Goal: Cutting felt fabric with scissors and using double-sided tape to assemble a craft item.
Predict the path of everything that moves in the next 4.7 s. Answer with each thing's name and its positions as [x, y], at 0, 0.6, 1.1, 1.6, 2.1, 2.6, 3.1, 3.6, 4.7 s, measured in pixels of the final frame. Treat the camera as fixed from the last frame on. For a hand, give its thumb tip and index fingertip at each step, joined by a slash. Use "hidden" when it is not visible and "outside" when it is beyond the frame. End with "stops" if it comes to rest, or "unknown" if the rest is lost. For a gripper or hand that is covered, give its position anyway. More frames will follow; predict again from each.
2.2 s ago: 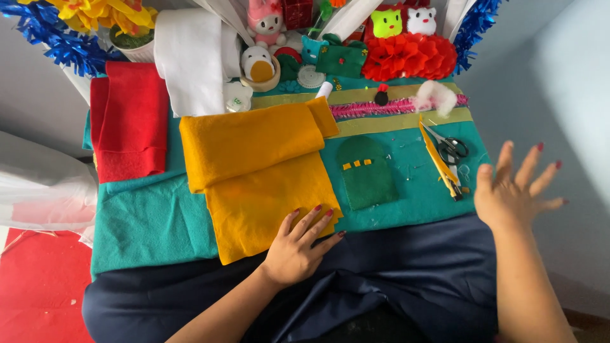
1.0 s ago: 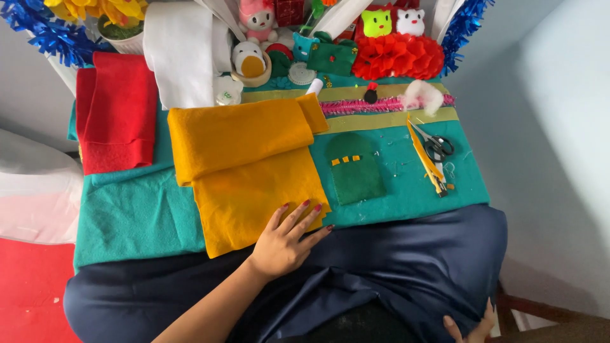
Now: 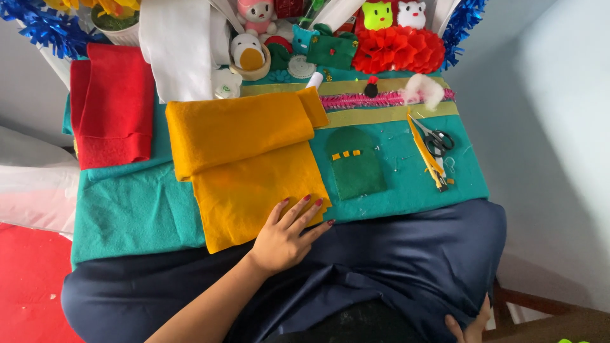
tiny yellow felt square: [356, 152] [356, 152] [356, 152] [356, 152] [355, 153] [363, 169] [364, 168] [353, 153] hidden
left hand: [317, 234]/[333, 221] [316, 234]/[333, 221] [317, 233]/[333, 221] [336, 222]/[345, 214] [334, 160]/[331, 154] [335, 160]/[334, 158] [336, 165]/[335, 158] [336, 167]/[334, 159] [335, 164]/[330, 153]
right hand: [448, 313]/[489, 292] [447, 313]/[490, 292] [445, 314]/[488, 289] [418, 220]/[411, 205] [360, 154]/[360, 149] [368, 170]/[368, 167] [368, 169]/[367, 168] [356, 152]/[356, 151] [351, 156]/[347, 149]

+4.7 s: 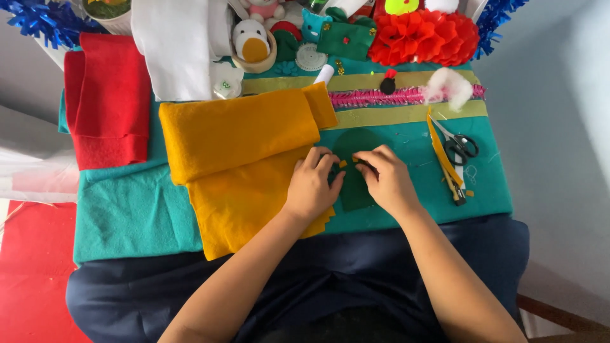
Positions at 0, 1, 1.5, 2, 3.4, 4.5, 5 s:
black-handled scissors: [457, 143] [457, 143] [457, 143] [457, 143] [477, 126] [518, 121] [513, 120]
large folded yellow felt: [244, 167] [244, 167] [244, 167] [244, 167] [244, 167] [249, 183] [253, 198]
left hand: [342, 172]/[337, 159] [344, 164]/[338, 152] [342, 167]/[344, 165] [341, 166]/[337, 163] [337, 167]/[340, 164] [245, 171]/[247, 170] [292, 264]/[286, 247]
right hand: [360, 164]/[355, 156] [360, 162]/[356, 154] [465, 124]/[467, 126] [481, 139]/[484, 136] [476, 146]/[471, 140] [493, 125]/[504, 123] [488, 127]/[499, 122]

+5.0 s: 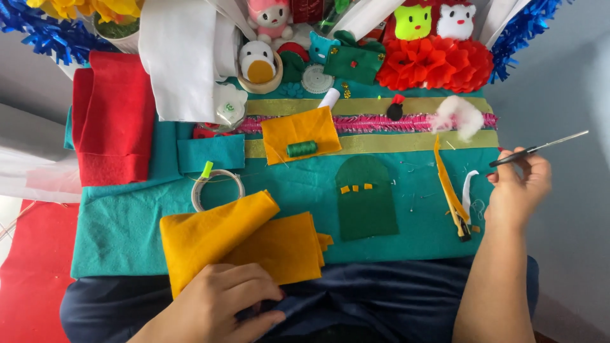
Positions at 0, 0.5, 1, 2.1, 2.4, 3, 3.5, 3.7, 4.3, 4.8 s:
black-handled scissors: [532, 151] [527, 149] [524, 150] [399, 212] [386, 221] [396, 233] [362, 251] [342, 252] [369, 226] [376, 243]
large folded yellow felt: [240, 246] [221, 259] stops
white double-sided tape roll: [217, 191] [217, 193] [161, 162] [337, 242] [334, 244] [330, 243] stops
left hand: [282, 308]/[276, 289] [204, 197]/[183, 214] [140, 175]/[128, 162] [328, 273]/[326, 252] [328, 274]/[323, 269] [345, 269]/[333, 228] [337, 267]/[326, 225] [336, 269]/[333, 220] [338, 277]/[340, 228] [335, 274]/[337, 228]
right hand: [503, 155]/[516, 151] [501, 157]/[512, 150] [497, 157]/[511, 152] [369, 222]/[387, 201] [359, 234]/[375, 209] [392, 254]/[409, 225] [364, 252]/[369, 237] [351, 244]/[357, 236] [359, 229]/[373, 215] [390, 267]/[398, 228]

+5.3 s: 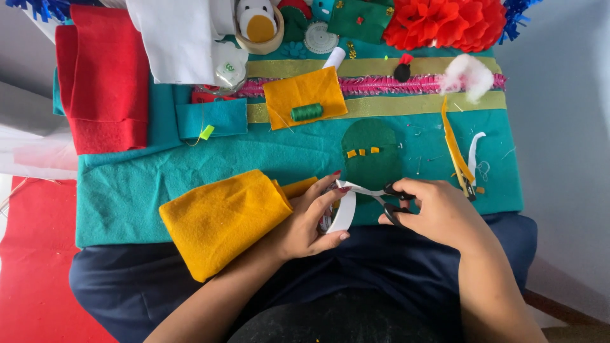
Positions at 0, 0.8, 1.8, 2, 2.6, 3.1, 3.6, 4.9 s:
black-handled scissors: [380, 195] [375, 194] [380, 193] [380, 193] [389, 187] [391, 190] [378, 210] [352, 224]
white double-sided tape roll: [338, 208] [338, 209] [339, 210] [339, 210] [339, 214] [290, 172] stops
left hand: [347, 237]/[348, 190] [349, 237]/[345, 186] [350, 237]/[344, 180] [351, 237]/[343, 180] [351, 245]/[339, 188] [315, 191]/[313, 165] [341, 203]/[344, 203] [338, 201]/[339, 205]
right hand: [389, 219]/[392, 197] [385, 218]/[389, 200] [390, 216]/[391, 199] [389, 215]/[389, 193] [396, 206]/[394, 185] [398, 209]/[396, 191] [392, 227]/[385, 203] [344, 246]/[347, 242]

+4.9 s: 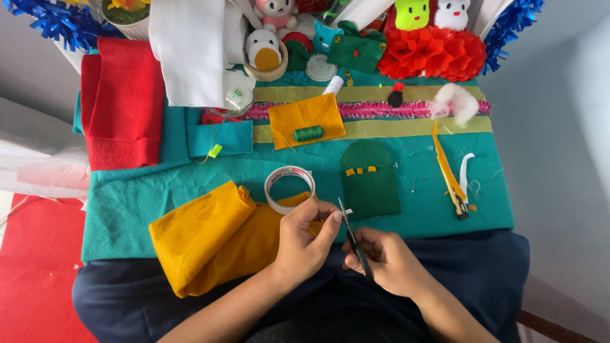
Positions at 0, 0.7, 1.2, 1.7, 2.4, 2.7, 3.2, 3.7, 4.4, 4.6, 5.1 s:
black-handled scissors: [351, 235] [440, 188] [448, 183] stops
left hand: [338, 212]/[339, 217] [342, 210]/[341, 216] [354, 220]/[351, 218] [367, 237]/[362, 223] [371, 245]/[367, 224] [372, 247]/[366, 225] [373, 250]/[368, 225] [372, 249]/[365, 223] [376, 252]/[371, 230] [372, 248]/[370, 229] [371, 249]/[365, 225]
right hand: [343, 258]/[346, 255] [425, 204]/[447, 197] [441, 194]/[446, 190] [376, 239]/[370, 243] [381, 250]/[374, 253] [378, 251]/[376, 254] [384, 251]/[379, 259] [380, 252]/[379, 258] [385, 250]/[380, 260] [383, 251]/[378, 260] [379, 251]/[374, 254]

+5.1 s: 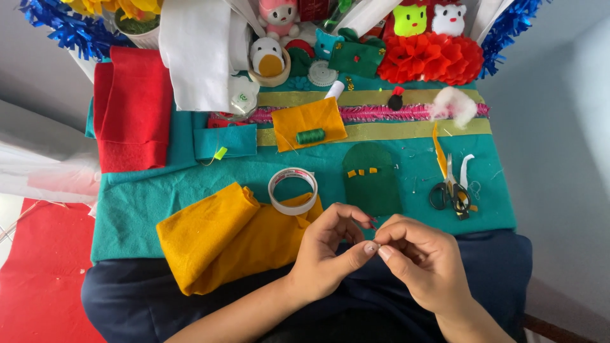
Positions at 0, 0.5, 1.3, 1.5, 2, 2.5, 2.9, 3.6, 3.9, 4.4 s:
left hand: [373, 246]/[367, 223] [375, 249]/[371, 227] [373, 250]/[368, 227] [373, 252]/[369, 229] [373, 252]/[370, 229] [375, 253]/[377, 233] [376, 253]/[380, 234] [375, 249]/[380, 232] [372, 248]/[376, 228] [373, 246]/[373, 227]
right hand: [381, 248]/[376, 252] [384, 248]/[380, 259] [382, 252]/[380, 258] [384, 251]/[379, 259] [383, 254]/[381, 262] [384, 255]/[382, 266] [384, 257]/[377, 265] [383, 253]/[378, 261] stops

